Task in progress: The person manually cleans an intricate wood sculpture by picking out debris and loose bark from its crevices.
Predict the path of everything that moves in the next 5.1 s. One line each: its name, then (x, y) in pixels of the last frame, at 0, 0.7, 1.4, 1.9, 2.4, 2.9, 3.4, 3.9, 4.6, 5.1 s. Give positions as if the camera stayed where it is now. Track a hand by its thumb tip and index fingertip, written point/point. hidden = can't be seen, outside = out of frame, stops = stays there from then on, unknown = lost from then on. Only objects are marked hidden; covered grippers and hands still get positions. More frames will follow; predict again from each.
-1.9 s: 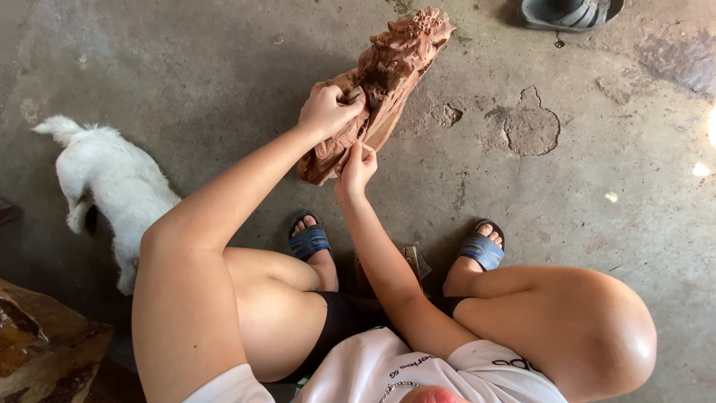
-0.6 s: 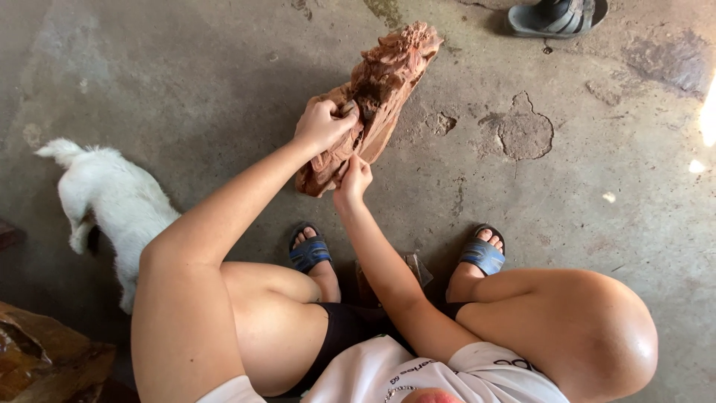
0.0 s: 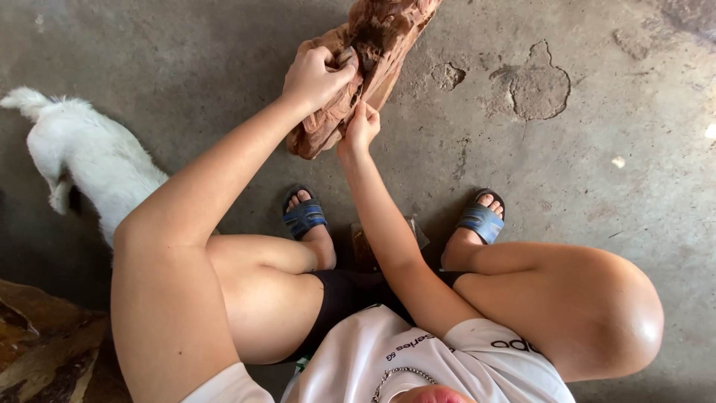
carved wooden sculpture: (362, 65) (355, 74) (356, 75) (354, 75) (359, 78) (358, 79) (361, 73) (365, 69) stops
small piece of brown sandpaper: (361, 105) (356, 119) (353, 116) (346, 127) (352, 123) (355, 112) (355, 119) (351, 123) (361, 113) (362, 116)
right hand: (364, 102)/(359, 106) (348, 120)/(356, 111) (352, 117)/(352, 124) (343, 126)/(344, 127) (351, 121)/(353, 136) (357, 112)/(354, 125) (352, 115)/(351, 127) (351, 120)/(347, 129) (362, 109)/(359, 119) (363, 113)/(360, 122)

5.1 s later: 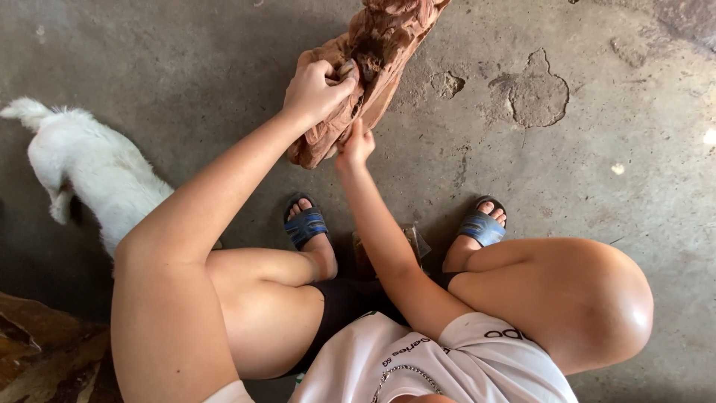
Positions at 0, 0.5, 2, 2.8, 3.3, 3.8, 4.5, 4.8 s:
carved wooden sculpture: (365, 76) (364, 78) (360, 72) (364, 72) (369, 59) stops
left hand: (349, 82)/(330, 91) (347, 85)/(332, 90) (348, 73)/(335, 62) (345, 69)/(332, 67) (345, 76)/(333, 72) stops

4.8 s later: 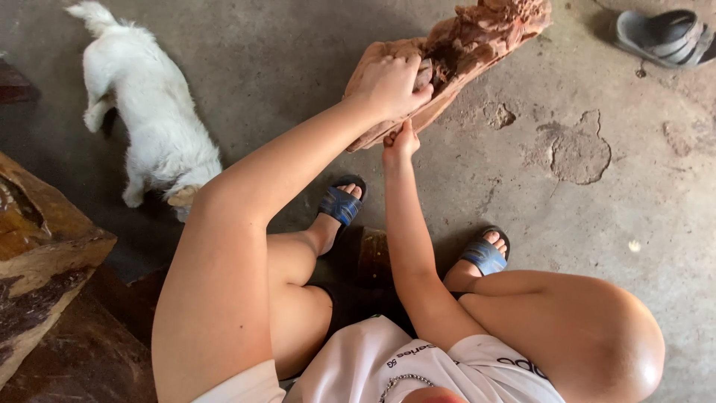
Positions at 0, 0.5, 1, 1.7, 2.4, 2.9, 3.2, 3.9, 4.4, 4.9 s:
carved wooden sculpture: (442, 65) (435, 71) (405, 93) (389, 119) (391, 110) (464, 79) (475, 83) (498, 84) (496, 71) (497, 74)
small piece of brown sandpaper: hidden hidden hidden hidden hidden hidden hidden (522, 118) (518, 117) (536, 112)
low dark wooden stool: (383, 257) (383, 257) (383, 257) (413, 267) (414, 243) stops
left hand: (426, 83)/(408, 70) (406, 101)/(402, 74) (295, 142)/(303, 139) (253, 267)/(250, 258) (332, 165)/(314, 139) (410, 110)/(394, 85) (416, 101)/(393, 57) (451, 65)/(441, 70) (467, 74)/(444, 64) (464, 85)/(445, 56)
right hand: (411, 118)/(405, 125) outside (471, 14)/(474, 19) (466, 55)/(476, 66) (470, 94)/(478, 105) unknown

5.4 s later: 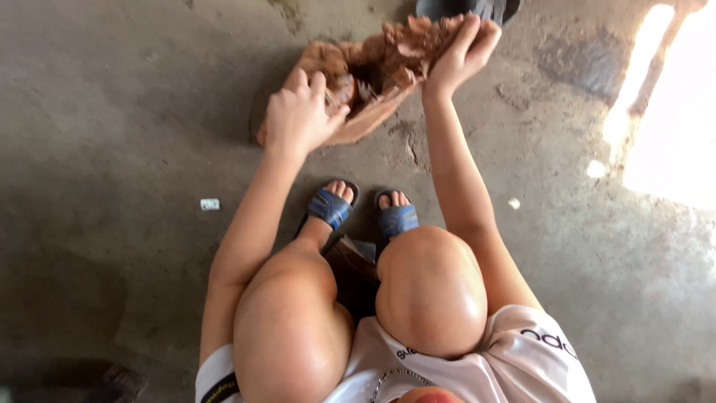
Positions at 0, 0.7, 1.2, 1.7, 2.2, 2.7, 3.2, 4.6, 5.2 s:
carved wooden sculpture: (360, 81) (352, 72) (351, 77) (348, 76) (346, 77) (357, 74) (367, 64) (368, 70) (382, 65)
small piece of brown sandpaper: (404, 98) (405, 91) (379, 113) (362, 108) (364, 102) (387, 98) (443, 54) (430, 54) (436, 35)
left hand: (341, 102)/(309, 83) (344, 87)/(309, 69) (346, 86)/(310, 72) (351, 92)/(315, 75) (349, 90)/(313, 74) (351, 92)/(315, 73) (353, 91)/(318, 75) (359, 90)/(327, 75) (359, 95)/(326, 86)
right hand: (474, 22)/(468, 29) (418, 77)/(416, 75) (386, 105)/(384, 99) (361, 109)/(355, 102) (368, 104)/(370, 100) (396, 101)/(389, 101) (455, 40)/(453, 45) (445, 35)/(443, 43) (446, 21)/(441, 36)

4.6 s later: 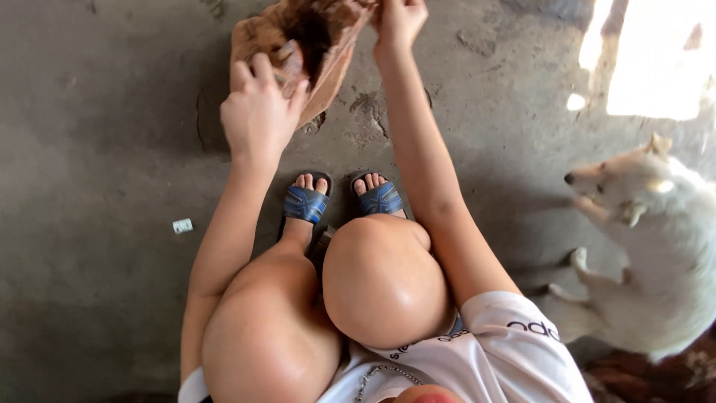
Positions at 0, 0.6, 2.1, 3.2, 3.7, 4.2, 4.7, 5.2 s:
carved wooden sculpture: (304, 54) (320, 43) (322, 37) (319, 37) (317, 37) (314, 43) stops
small piece of brown sandpaper: (379, 13) outside outside outside outside outside (395, 9) outside

